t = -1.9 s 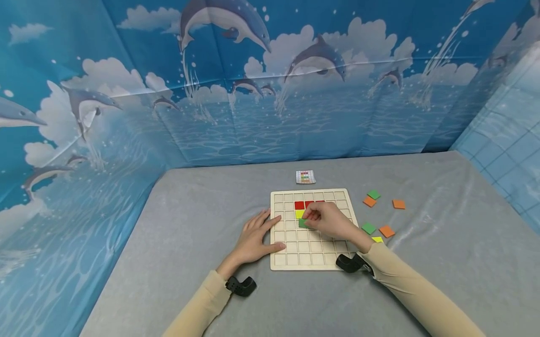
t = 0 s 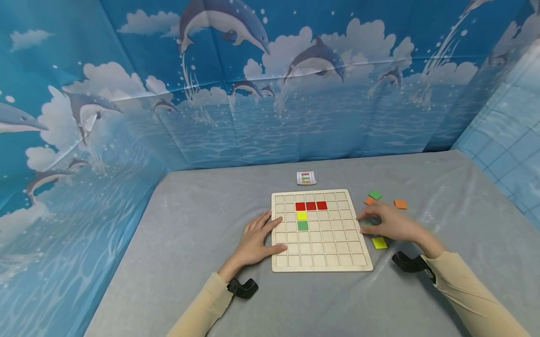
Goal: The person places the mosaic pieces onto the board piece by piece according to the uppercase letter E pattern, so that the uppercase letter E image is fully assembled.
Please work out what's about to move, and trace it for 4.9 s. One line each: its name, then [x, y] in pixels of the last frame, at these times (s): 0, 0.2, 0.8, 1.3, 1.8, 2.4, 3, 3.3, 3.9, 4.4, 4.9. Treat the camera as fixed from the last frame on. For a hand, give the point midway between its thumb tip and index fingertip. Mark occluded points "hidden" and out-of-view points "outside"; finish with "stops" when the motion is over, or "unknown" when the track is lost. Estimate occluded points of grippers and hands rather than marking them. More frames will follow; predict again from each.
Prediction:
green square tile: [370, 228] [370, 227] [370, 225] [369, 220] [368, 219] [346, 216] [318, 224] [314, 225] stops
right hand: [367, 227] [375, 231] [378, 226] [376, 223] [374, 221] [355, 220] [328, 224] [323, 225] [325, 224] stops

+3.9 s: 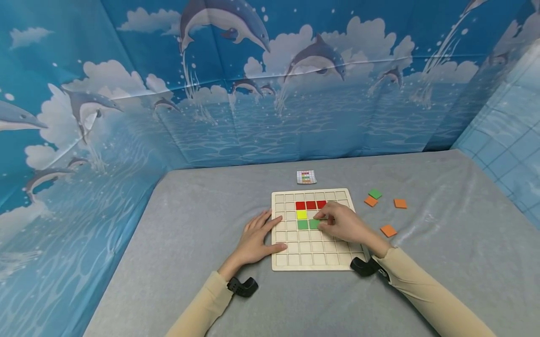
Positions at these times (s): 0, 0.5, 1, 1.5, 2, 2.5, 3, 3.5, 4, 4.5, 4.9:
green square tile: [375, 194] [375, 194] [375, 194] [375, 194] [378, 198] [377, 207] [379, 212] [378, 213] [363, 212] [332, 220] [326, 222]
right hand: [325, 223] [326, 221] [328, 222] [357, 204] [379, 199] [382, 208] [385, 213] [384, 213] [369, 213] [341, 220] [335, 222]

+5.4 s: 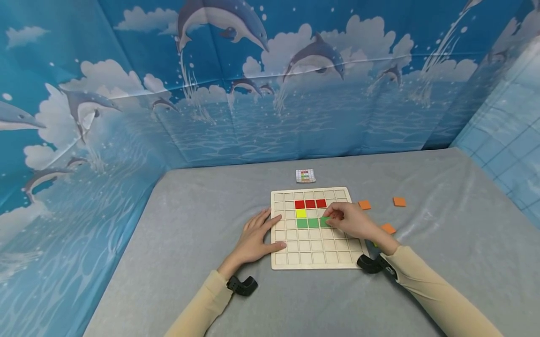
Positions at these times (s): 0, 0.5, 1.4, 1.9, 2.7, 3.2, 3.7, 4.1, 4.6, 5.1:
yellow square tile: [376, 244] [376, 244] [376, 244] [376, 244] [376, 244] [376, 244] [379, 240] [378, 240] [375, 235] [362, 224]
right hand: [334, 221] [335, 221] [335, 223] [335, 224] [372, 219] [385, 236] [388, 238] [385, 241] [383, 236] [370, 227]

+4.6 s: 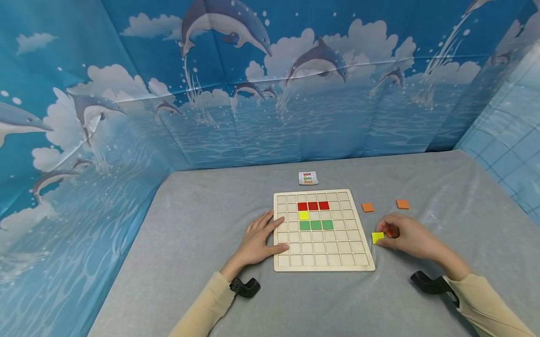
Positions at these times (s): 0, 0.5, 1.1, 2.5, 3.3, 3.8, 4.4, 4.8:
yellow square tile: [378, 238] [365, 227] [318, 236] [305, 236] stops
right hand: [386, 239] [373, 229] [329, 236] [316, 238] [333, 238] [376, 229] [392, 237] [398, 239]

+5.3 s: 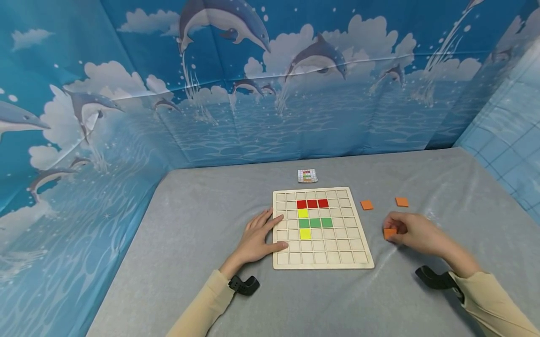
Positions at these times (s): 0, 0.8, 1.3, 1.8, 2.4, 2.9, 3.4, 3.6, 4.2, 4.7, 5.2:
orange square tile: [390, 233] [347, 228] [319, 239] [307, 243] stops
right hand: [393, 235] [355, 232] [329, 240] [316, 244] [314, 246] [314, 247] [327, 235] [340, 218] [368, 202] [373, 207] [376, 212]

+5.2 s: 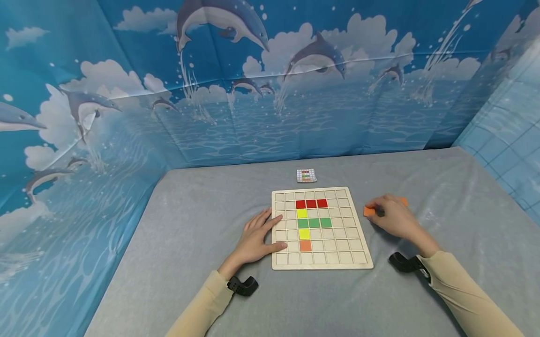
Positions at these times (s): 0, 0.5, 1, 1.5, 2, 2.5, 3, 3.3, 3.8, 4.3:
orange square tile: [369, 212] [369, 212] [360, 215] [324, 243] [317, 245] stops
right hand: [375, 212] [376, 213] [367, 219] [334, 244] [327, 245] [326, 245] [326, 245] [327, 246] [330, 245] [352, 225]

